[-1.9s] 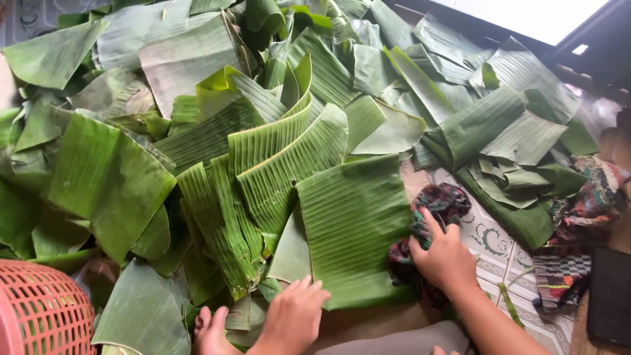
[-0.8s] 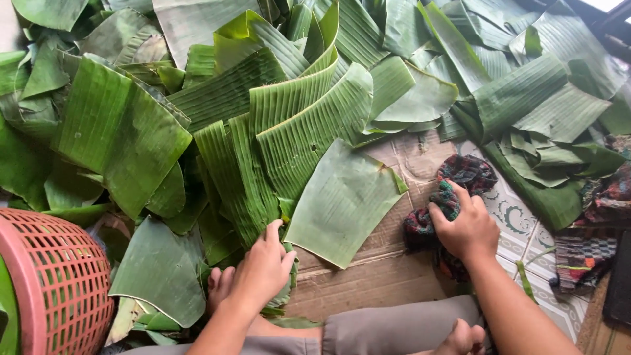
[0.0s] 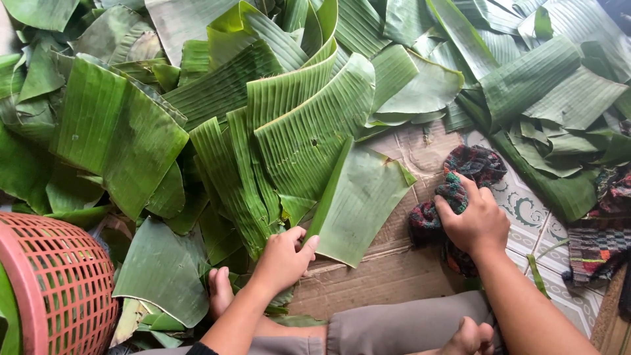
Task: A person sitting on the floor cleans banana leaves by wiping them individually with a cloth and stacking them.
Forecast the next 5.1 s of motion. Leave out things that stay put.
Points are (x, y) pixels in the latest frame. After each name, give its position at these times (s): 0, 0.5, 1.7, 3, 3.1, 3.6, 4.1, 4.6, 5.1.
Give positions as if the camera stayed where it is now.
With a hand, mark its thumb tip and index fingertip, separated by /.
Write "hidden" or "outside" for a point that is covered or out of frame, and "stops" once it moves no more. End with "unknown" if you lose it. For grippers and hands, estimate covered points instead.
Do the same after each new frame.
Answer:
small pale green banana leaf piece: (361, 201) (362, 198) (377, 213) stops
left hand: (317, 242)/(311, 250) (317, 242)/(298, 225) (316, 249)/(314, 245) (317, 258)/(310, 255) stops

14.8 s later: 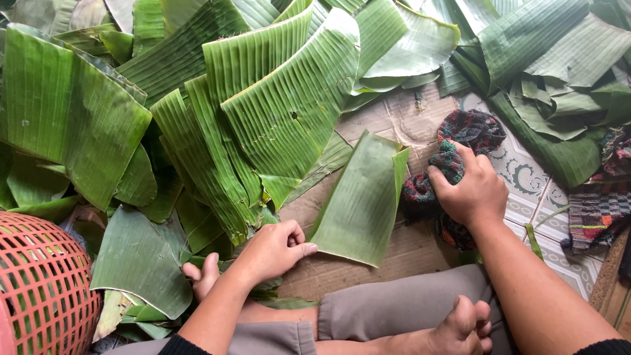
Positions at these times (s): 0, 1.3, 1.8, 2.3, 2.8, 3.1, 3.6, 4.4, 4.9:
small pale green banana leaf piece: (360, 199) (359, 195) (361, 200) (359, 197) (359, 196) (356, 187) (355, 191) stops
left hand: (310, 252)/(300, 249) (304, 247)/(304, 251) (310, 256)/(302, 254) (305, 249)/(305, 255) (310, 246)/(304, 255) (308, 241)/(312, 245) (310, 251)/(305, 252) (307, 249)/(305, 250) (301, 244)/(306, 257)

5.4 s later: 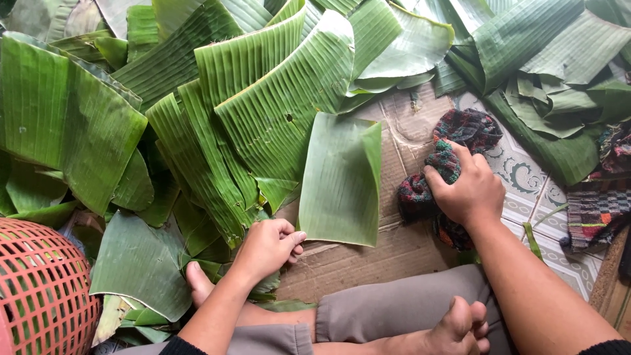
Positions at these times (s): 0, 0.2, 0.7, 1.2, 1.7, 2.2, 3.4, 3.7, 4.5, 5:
left hand: (300, 239)/(298, 244) (302, 241)/(297, 249) (298, 239)/(298, 252) (298, 238)/(299, 254) (300, 237)/(301, 258) (305, 244)/(298, 255) (301, 239)/(300, 251) (300, 231)/(304, 242) (305, 245)/(300, 249) (305, 247)/(300, 255)

